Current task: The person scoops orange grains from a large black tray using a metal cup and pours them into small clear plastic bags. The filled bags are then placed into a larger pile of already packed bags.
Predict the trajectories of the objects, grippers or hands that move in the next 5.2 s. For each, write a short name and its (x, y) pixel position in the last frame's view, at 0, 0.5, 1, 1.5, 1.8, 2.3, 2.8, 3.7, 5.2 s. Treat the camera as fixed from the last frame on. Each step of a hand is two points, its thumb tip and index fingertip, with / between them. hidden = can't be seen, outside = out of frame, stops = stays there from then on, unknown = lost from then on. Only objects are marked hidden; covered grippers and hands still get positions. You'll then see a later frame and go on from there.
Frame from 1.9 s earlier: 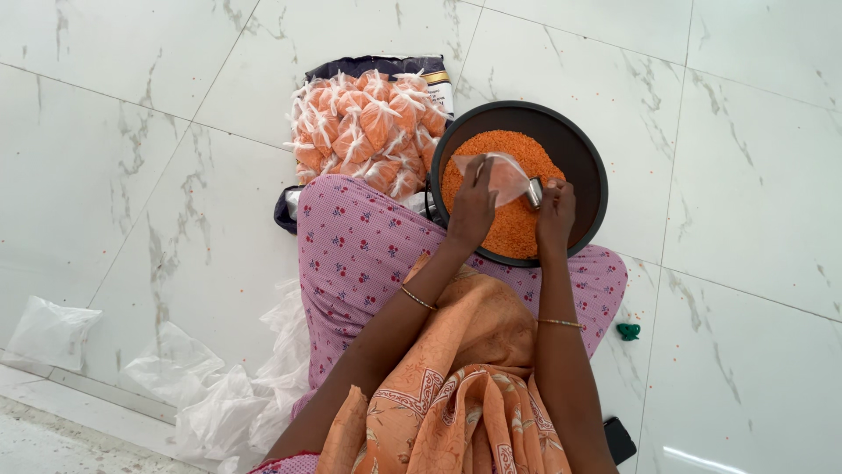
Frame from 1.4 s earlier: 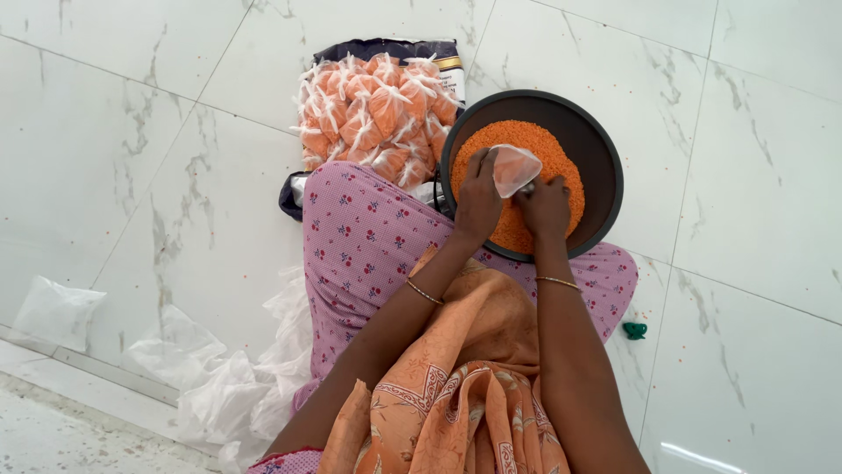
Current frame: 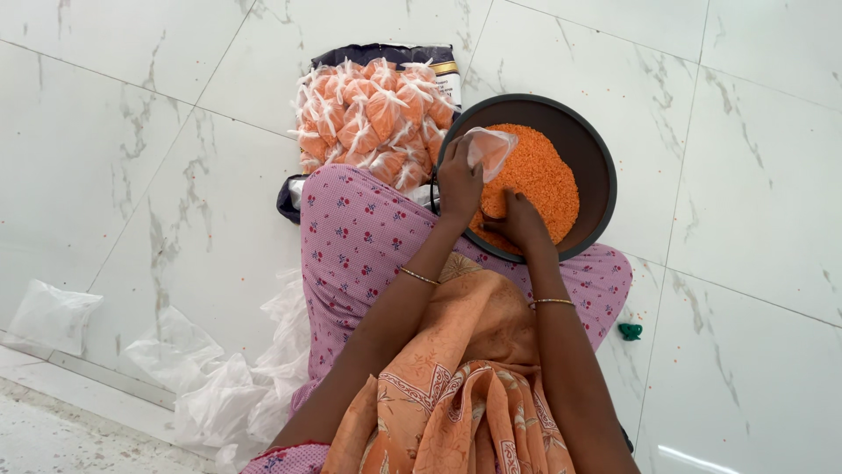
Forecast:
small metal cup: hidden (517, 189) (571, 173) (539, 172) (526, 171) hidden hidden hidden (559, 187)
small clear plastic bag: (491, 151) (497, 159) (515, 186) (512, 187) (511, 187) (508, 187) (509, 188) (521, 187) (506, 193)
left hand: (480, 163)/(470, 133) (486, 172)/(482, 137) (500, 194)/(509, 167) (498, 198)/(508, 168) (501, 181)/(502, 169) (498, 195)/(500, 160) (486, 173)/(491, 167) (490, 174)/(492, 164) (496, 169)/(503, 171)
right hand: (483, 225)/(505, 194) (500, 194)/(526, 176) (548, 177)/(596, 163) (509, 180)/(513, 157) (501, 187)/(495, 164) (551, 191)/(561, 165) (534, 191)/(531, 186) (558, 178)/(557, 181) (532, 183)/(526, 188)

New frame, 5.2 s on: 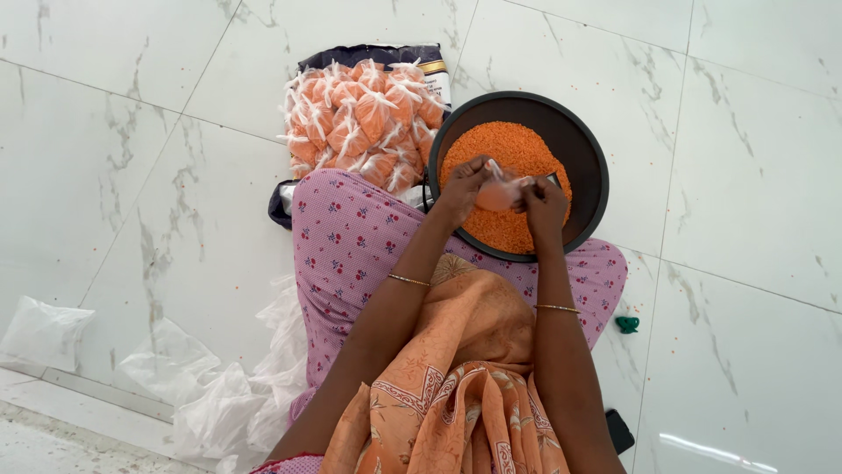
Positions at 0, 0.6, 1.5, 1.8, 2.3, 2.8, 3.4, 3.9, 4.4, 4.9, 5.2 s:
small clear plastic bag: (500, 192) (496, 213) (498, 209) (493, 220) (499, 215) (499, 210) (501, 204) (502, 212) (500, 217) (504, 213) (514, 207)
left hand: (490, 168)/(496, 170) (509, 187)/(502, 175) (498, 179)/(499, 187) (505, 204)/(506, 204) (507, 199)/(508, 199) (509, 189)/(505, 192) (503, 193)/(504, 189) (496, 194)/(497, 200) (496, 189)/(492, 194) (502, 191)/(499, 194) (510, 199)/(509, 202)
right hand: (526, 181)/(520, 187) (509, 191)/(508, 189) (512, 190)/(512, 190) (514, 190)/(513, 188) (522, 184)/(520, 182) (507, 190)/(511, 189) (511, 199)/(510, 192) (503, 201)/(503, 195) (508, 190)/(503, 202) (508, 191)/(507, 196) (522, 189)/(523, 193)

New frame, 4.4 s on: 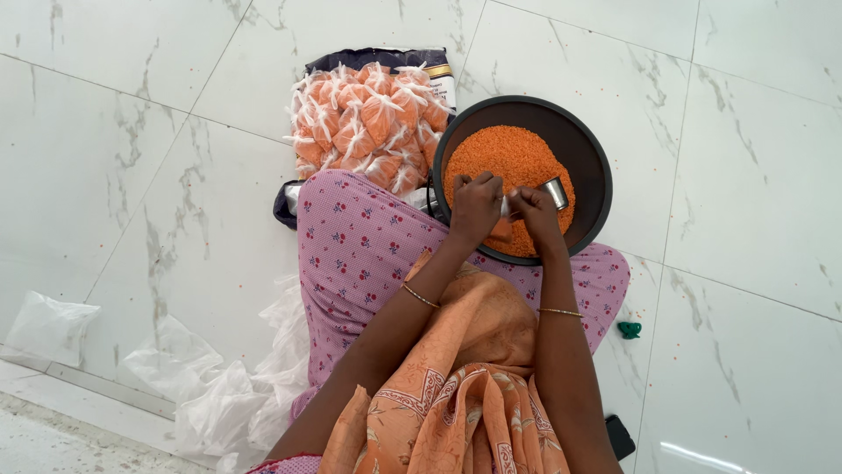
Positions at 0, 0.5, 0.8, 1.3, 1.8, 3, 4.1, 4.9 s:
small clear plastic bag: (504, 220) (508, 215) (518, 209) (524, 209) (511, 208) (349, 127) (349, 133) (349, 133)
small clear plastic bag: (171, 359) (171, 359) (171, 359) (171, 359) (171, 359) (171, 359) (200, 310) (220, 152)
left hand: (500, 192)/(496, 197) (506, 193)/(503, 196) (514, 202)/(513, 205) (517, 209)/(512, 216) (514, 213)/(513, 192) (360, 139)/(348, 128) (215, 329)/(211, 332) (228, 177)/(240, 184)
right hand: (512, 192)/(507, 204) (512, 194)/(511, 198) (526, 192)/(527, 196) (537, 194)/(539, 197) (517, 191)/(519, 197) (533, 179)/(528, 197) (522, 184)/(520, 200) (505, 203)/(515, 211)

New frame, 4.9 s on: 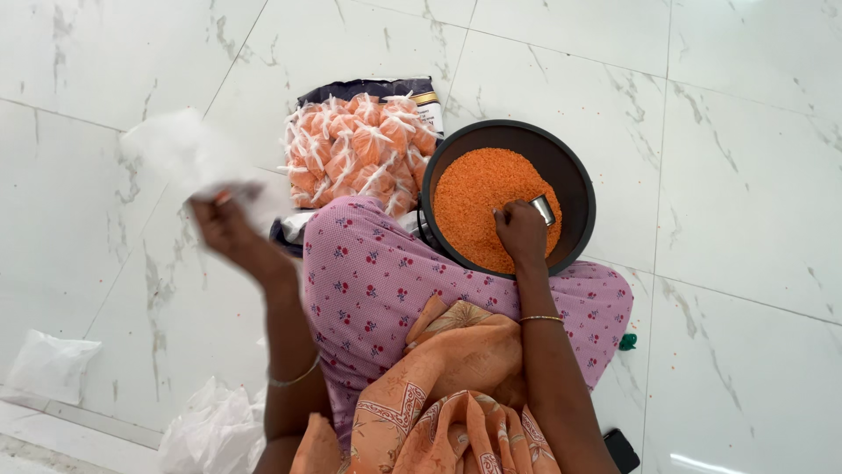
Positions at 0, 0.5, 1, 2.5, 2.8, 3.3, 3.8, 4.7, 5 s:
small metal cup: (541, 211) (541, 211) (541, 211) (541, 211) (541, 211) (543, 205) (544, 200) (509, 217) (498, 222)
small clear plastic bag: (210, 169) (516, 158) (494, 164) (499, 202) (503, 202) (515, 189) (494, 175) (489, 167) (490, 165)
left hand: (224, 198)/(236, 204) (489, 174)/(495, 175) (472, 184)/(472, 181) (471, 188)/(477, 186) (472, 186)/(480, 179) (492, 206)/(507, 177) (474, 192)/(475, 158) (474, 190)/(465, 154) (478, 190)/(472, 152)
right hand: (494, 211)/(505, 219) (489, 206)/(514, 189) (482, 212)/(523, 172) (509, 198)/(514, 199) (522, 194)/(523, 201) (520, 200)/(520, 195) (538, 193)/(558, 188) (494, 232)/(487, 224) (489, 231)/(496, 220)

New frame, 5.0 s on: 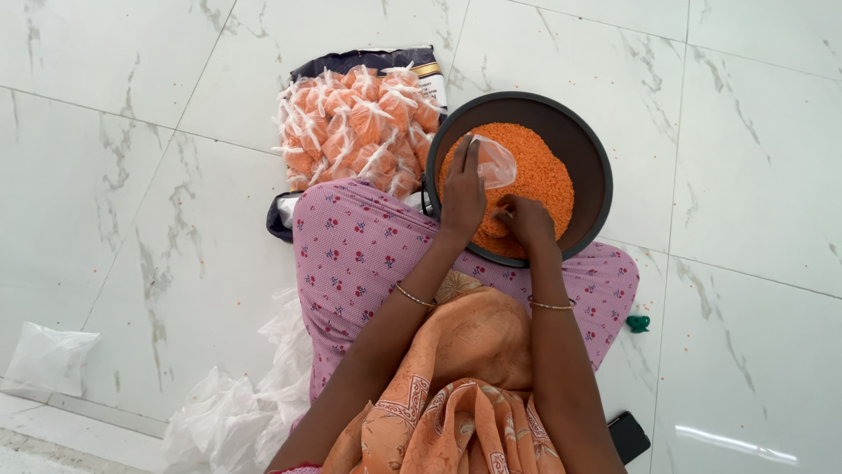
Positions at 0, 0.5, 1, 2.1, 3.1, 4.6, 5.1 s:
small metal cup: (504, 211) (505, 208) (557, 173) (545, 171) hidden (552, 184) (552, 184)
small clear plastic bag: (493, 162) (496, 163) (506, 175) (499, 180) (508, 183) (486, 190) (490, 206)
left hand: (482, 178)/(475, 138) (481, 174)/(476, 141) (493, 196)/(495, 151) (501, 201)/(492, 157) (473, 166)/(478, 158) (462, 155)/(462, 157) (479, 157)/(485, 176)
right hand: (494, 219)/(501, 207) (493, 220)/(512, 198) (535, 178)/(587, 158) (514, 181)/(509, 162) (541, 178)/(540, 172) (502, 193)/(521, 200) (505, 195)/(519, 200)

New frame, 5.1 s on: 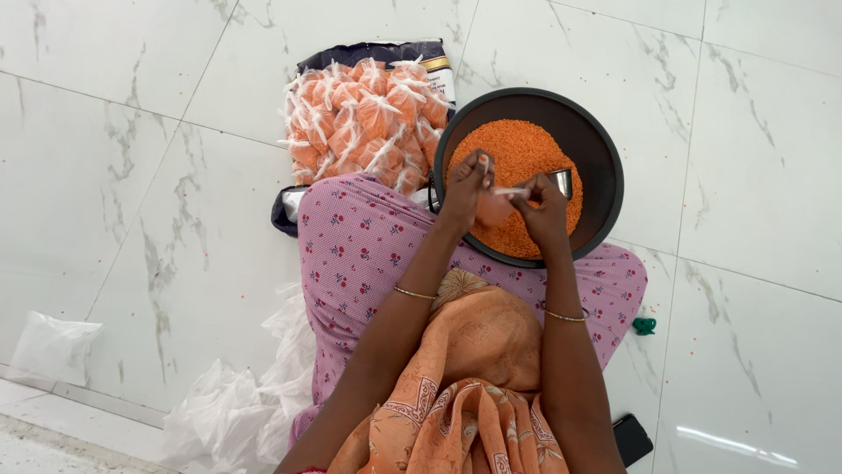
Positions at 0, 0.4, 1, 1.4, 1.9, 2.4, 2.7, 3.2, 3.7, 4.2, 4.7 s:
small clear plastic bag: (495, 204) (500, 221) (505, 217) (503, 214) (500, 219) (507, 212) (505, 209) (506, 210) (512, 215) (509, 221) (516, 214)
left hand: (484, 154)/(490, 174) (509, 185)/(508, 176) (519, 197)/(513, 199) (513, 186)/(518, 193) (505, 204)/(511, 204) (511, 190)/(508, 191) (509, 189)/(512, 185) (509, 195)/(509, 192) (506, 196)/(506, 201) (513, 196)/(510, 195) (515, 202)/(518, 195)

